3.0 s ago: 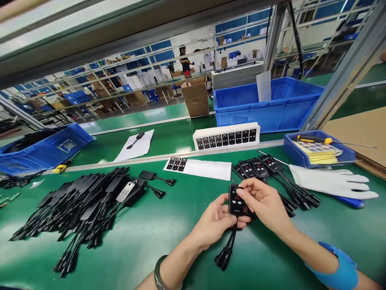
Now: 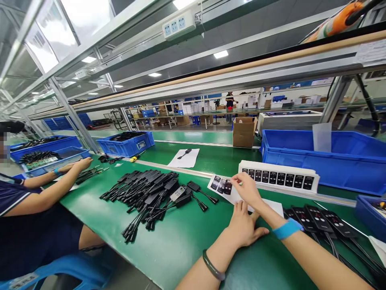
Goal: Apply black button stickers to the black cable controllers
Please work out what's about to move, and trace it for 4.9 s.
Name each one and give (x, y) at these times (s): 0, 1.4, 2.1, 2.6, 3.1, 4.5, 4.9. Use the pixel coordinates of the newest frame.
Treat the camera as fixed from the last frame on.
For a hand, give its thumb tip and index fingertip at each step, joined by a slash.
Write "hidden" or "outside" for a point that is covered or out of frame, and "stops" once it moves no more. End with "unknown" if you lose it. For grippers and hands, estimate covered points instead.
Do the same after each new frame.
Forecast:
black cable controller: (194, 186) (276, 231) (286, 241) (287, 241) (288, 241) (275, 234) (274, 224)
black button sticker: (228, 188) (295, 232) (290, 240) (291, 239) (292, 240) (277, 232) (276, 222)
left hand: (271, 231)/(261, 209) (293, 247)/(280, 229) (305, 262)/(290, 236) (304, 261)/(290, 236) (305, 258)/(292, 238) (283, 232)/(279, 229) (270, 220)/(273, 215)
right hand: (233, 180)/(233, 183) (300, 222)/(302, 227) (290, 227)/(290, 230) (292, 227)/(291, 229) (291, 227)/(291, 230) (281, 233)/(270, 218) (281, 234)/(276, 213)

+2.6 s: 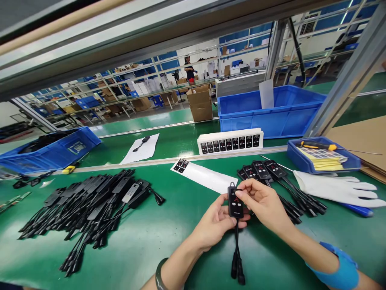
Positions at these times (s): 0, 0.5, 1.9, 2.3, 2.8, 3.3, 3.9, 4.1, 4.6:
black cable controller: (235, 204) (236, 204) (228, 201) (228, 193) hidden hidden hidden hidden hidden
black cable controller: hidden hidden (139, 197) (139, 197) (139, 197) (139, 197) (138, 190) (164, 171) (231, 199)
black button sticker: (236, 203) (237, 203) (228, 199) (228, 189) hidden hidden hidden hidden hidden
black button sticker: (183, 166) (183, 166) (183, 166) (183, 166) (183, 166) (182, 179) (232, 193) (235, 192) (237, 197)
white sticker backing strip: (205, 176) (205, 176) (205, 176) (205, 176) (203, 185) (204, 184) stops
left hand: (245, 219)/(238, 198) (246, 216)/(240, 199) (231, 198)/(231, 194) (222, 190)/(227, 183) (229, 202)/(223, 185) unknown
right hand: (237, 192)/(238, 192) (236, 192)/(238, 193) (231, 199)/(223, 187) (232, 198)/(228, 180) (226, 178)/(218, 175) (181, 175)/(181, 178) (239, 188)/(239, 188) (243, 186)/(242, 187) (238, 187)/(238, 188)

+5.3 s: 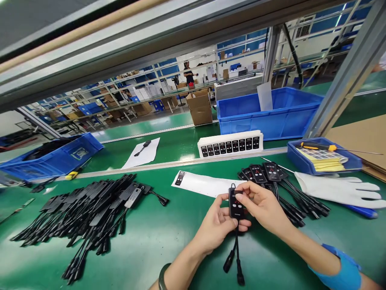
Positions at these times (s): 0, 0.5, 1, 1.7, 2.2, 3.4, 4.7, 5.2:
black cable controller: (236, 205) (237, 205) (238, 206) (230, 201) (230, 193) hidden hidden hidden
black cable controller: (145, 189) (145, 189) (145, 189) (145, 189) (145, 189) hidden (230, 202) (238, 206)
black button sticker: (237, 204) (238, 204) (239, 205) (230, 202) (228, 196) hidden hidden hidden
black button sticker: (180, 178) (180, 178) (180, 178) (180, 178) (180, 178) (193, 190) (243, 202) (240, 204)
left hand: (244, 219)/(235, 199) (245, 217)/(236, 201) (246, 217)/(237, 202) (228, 198)/(230, 197) (223, 193)/(227, 186) (185, 184)/(181, 174) (238, 216)/(234, 199) (245, 222)/(241, 203)
right hand: (237, 194)/(235, 193) (238, 194)/(237, 186) (237, 194)/(240, 187) (230, 206)/(225, 185) (233, 201)/(230, 178) (198, 185)/(200, 189) (246, 190)/(248, 191) (242, 193)/(243, 194)

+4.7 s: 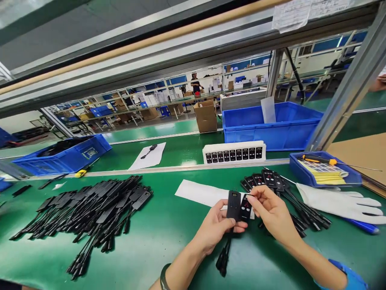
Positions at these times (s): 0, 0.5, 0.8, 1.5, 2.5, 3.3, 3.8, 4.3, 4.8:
black cable controller: (233, 207) (241, 211) (242, 211) (243, 211) (234, 210) (239, 196) (260, 181) (268, 171) hidden
black button sticker: (245, 208) (243, 210) (243, 211) (244, 212) (234, 208) (237, 191) hidden hidden hidden
white sticker backing strip: (212, 197) (212, 197) (212, 197) (212, 197) (212, 197) (212, 197) (211, 199) (207, 200) (201, 191)
left hand: (241, 221)/(237, 205) (247, 227)/(244, 210) (248, 227)/(245, 210) (250, 223)/(246, 212) (237, 208)/(235, 206) (227, 202)/(234, 191) (223, 211)/(224, 199) (217, 209)/(219, 198) (216, 206)/(214, 184)
right hand: (249, 196)/(251, 198) (244, 200)/(246, 200) (243, 200)/(245, 201) (242, 200)/(246, 202) (238, 208)/(230, 193) (240, 201)/(233, 187) (259, 193)/(252, 175) (270, 184)/(258, 167) (231, 180)/(230, 180)

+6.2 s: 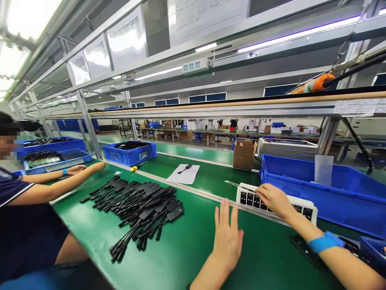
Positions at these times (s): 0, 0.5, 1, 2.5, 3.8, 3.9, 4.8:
white strip of black button stickers: (259, 192) outside outside outside outside outside outside
left hand: (235, 233)/(235, 207) outside outside outside outside outside outside
right hand: (258, 194)/(255, 195) outside outside outside outside outside outside

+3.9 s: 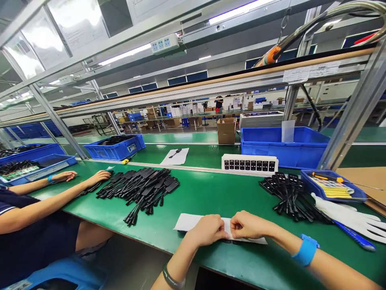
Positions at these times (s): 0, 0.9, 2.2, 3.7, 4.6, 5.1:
white strip of black button stickers: (221, 228) (220, 226) (225, 225) (217, 226) (219, 212) (219, 180)
left hand: (229, 236)/(222, 234) (231, 233)/(223, 232) (212, 232)/(210, 230) (184, 231)/(181, 232) (186, 215)/(184, 207) (194, 188)/(192, 187)
right hand: (235, 235)/(235, 238) (250, 230)/(248, 233) (245, 221)/(245, 224) (249, 217)/(253, 220) (257, 201)/(254, 206) (287, 183)/(286, 184)

